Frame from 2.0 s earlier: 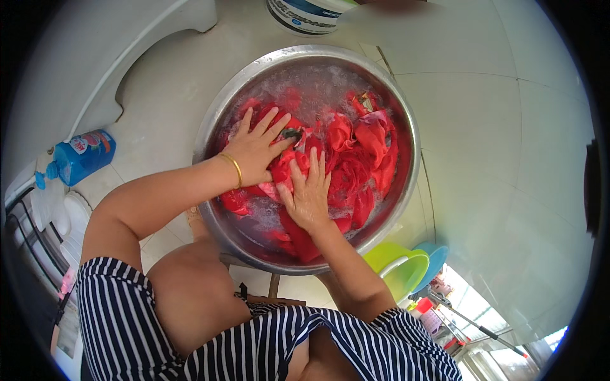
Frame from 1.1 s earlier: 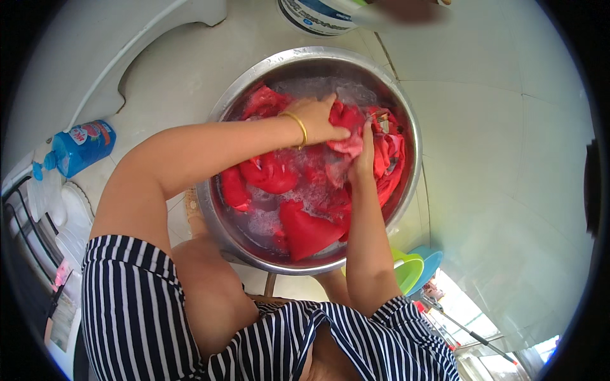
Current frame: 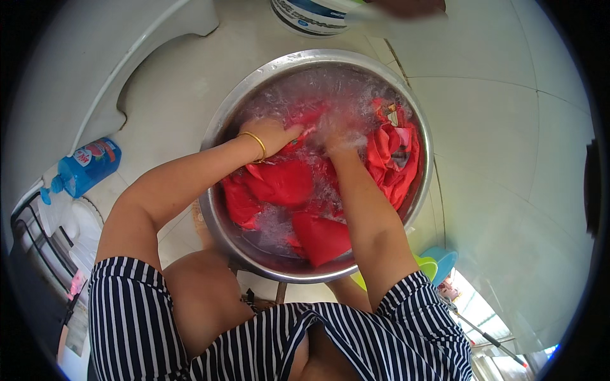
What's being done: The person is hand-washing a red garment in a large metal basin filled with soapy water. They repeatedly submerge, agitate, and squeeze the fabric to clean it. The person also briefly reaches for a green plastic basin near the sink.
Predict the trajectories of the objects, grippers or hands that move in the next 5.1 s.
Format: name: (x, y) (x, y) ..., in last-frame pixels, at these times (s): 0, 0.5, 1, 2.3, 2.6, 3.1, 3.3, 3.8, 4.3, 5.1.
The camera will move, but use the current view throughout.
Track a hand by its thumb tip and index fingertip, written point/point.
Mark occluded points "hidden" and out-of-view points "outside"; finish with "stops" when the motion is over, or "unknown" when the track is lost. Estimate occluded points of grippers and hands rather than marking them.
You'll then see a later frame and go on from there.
red garment: (313, 179) (324, 177) (329, 180) (328, 186) (328, 182) (324, 191) (318, 190) (335, 190) (323, 177) (339, 182)
left hand: (305, 130)/(279, 136) (273, 200)/(244, 202) (332, 164)/(364, 126) (300, 112)/(305, 111) (323, 178)/(347, 143) (340, 158)/(343, 139) (346, 141)/(353, 122) (258, 158)/(270, 145) (323, 163)/(323, 129) (327, 160)/(337, 138)
right hand: (316, 132)/(324, 119) (385, 146)/(407, 134) (384, 180)/(397, 164) (406, 230)/(409, 220) (366, 225)/(378, 202) (354, 160)/(367, 137) (354, 144)/(357, 140) (407, 168)/(400, 162) (344, 175)/(353, 148) (369, 139)/(365, 119)

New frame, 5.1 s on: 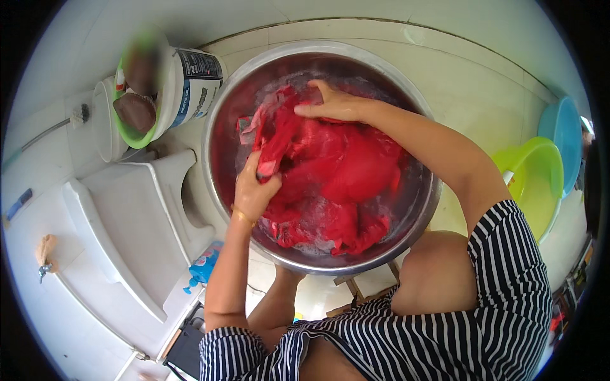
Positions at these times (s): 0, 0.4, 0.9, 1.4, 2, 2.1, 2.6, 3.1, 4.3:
red garment: (322, 167) (311, 173) (319, 173) (324, 171) (312, 170) (310, 171) (323, 169) (322, 170) (335, 165)
left hand: (279, 172)/(272, 151) (236, 194)/(235, 183) (316, 140)/(299, 118) (304, 117)/(296, 105) (255, 165)/(235, 134) (282, 165)/(278, 128) (307, 127)/(306, 93) (287, 119)/(285, 124) (297, 106)/(290, 100)
right hand: (296, 119)/(308, 92) (346, 181)/(341, 165) (338, 147)/(328, 133) (314, 113)/(314, 105) (337, 196)/(338, 182) (347, 194)/(338, 178) (335, 133)/(334, 114) (300, 98)/(314, 97) (308, 107)/(303, 107)

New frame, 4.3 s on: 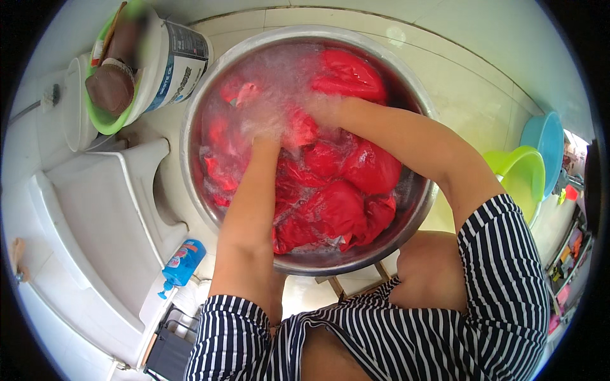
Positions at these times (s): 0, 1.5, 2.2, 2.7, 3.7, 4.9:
red garment: (315, 162) (308, 175) (299, 170) (309, 182) (307, 184) (309, 171)
left hand: (275, 100)/(266, 94) (294, 140)/(281, 105) (202, 139)/(204, 132) (319, 167)/(304, 119) (279, 141)/(287, 145) (295, 154)/(263, 113)
right hand: (289, 100)/(283, 101) (315, 139)/(295, 105) (319, 179)/(306, 180) (344, 153)/(306, 113) (313, 159)/(290, 134) (286, 106)/(292, 117)

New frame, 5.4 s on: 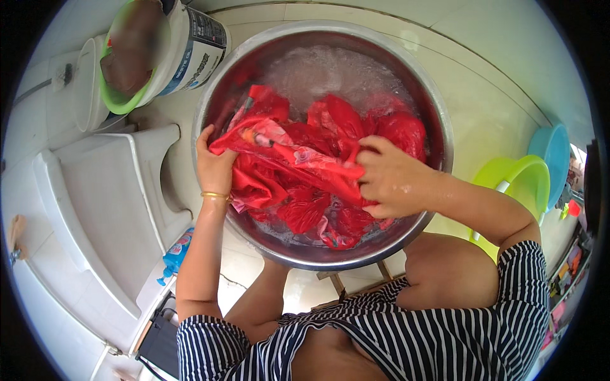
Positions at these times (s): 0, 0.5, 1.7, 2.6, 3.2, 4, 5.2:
left hand: (235, 147)/(216, 126) (303, 134)/(300, 102) (298, 174)/(285, 138) (287, 163)/(275, 163) (302, 156)/(292, 123) (283, 125)/(268, 128) (272, 111)/(266, 113)
right hand: (369, 209)/(369, 194) (328, 153)/(313, 119) (343, 190)/(339, 160) (309, 74)/(309, 64) (320, 156)/(317, 118) (298, 126)/(282, 94) (316, 124)/(311, 118)

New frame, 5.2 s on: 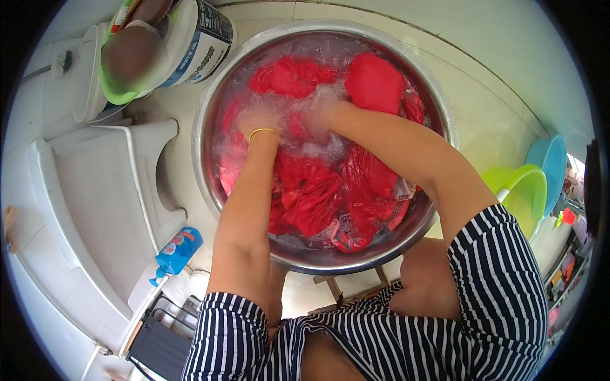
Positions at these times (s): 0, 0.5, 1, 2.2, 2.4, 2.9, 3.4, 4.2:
red garment: (322, 167) (320, 162) (326, 148) (321, 158) (318, 163) (325, 161) (334, 168) (305, 162)
left hand: (273, 111)/(266, 113) (260, 182)/(246, 178) (327, 153)/(297, 96) (260, 178)/(266, 163) (235, 162)/(240, 160) (317, 146)/(316, 105) (330, 113)/(330, 94) (314, 198)/(311, 176)
right hand: (318, 126)/(312, 120) (332, 112)/(323, 67) (366, 150)/(334, 105) (341, 117)/(338, 80) (352, 165)/(339, 153) (355, 182)/(349, 156) (340, 122)/(346, 109) (350, 176)/(336, 148)

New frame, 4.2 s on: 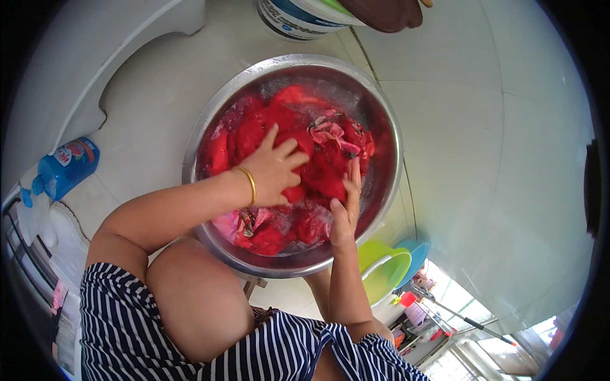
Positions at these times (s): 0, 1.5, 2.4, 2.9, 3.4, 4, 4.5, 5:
red garment: (300, 170) (291, 171) (281, 171) (284, 172) (285, 173) (277, 174) (276, 170) (288, 171)
left hand: (283, 199)/(290, 181) (277, 160)/(277, 152) (266, 161)/(270, 144) (261, 170)/(266, 137) (279, 171)/(279, 108) (259, 157)/(263, 126) (269, 135)/(268, 105) (268, 142)/(272, 122)
right hand: (332, 200)/(338, 178) (278, 163)/(297, 136) (281, 189)/(285, 175) (293, 136)/(309, 132) (328, 153)/(323, 149) (277, 139)/(289, 131) (312, 130)/(308, 139) (250, 179)/(262, 156)

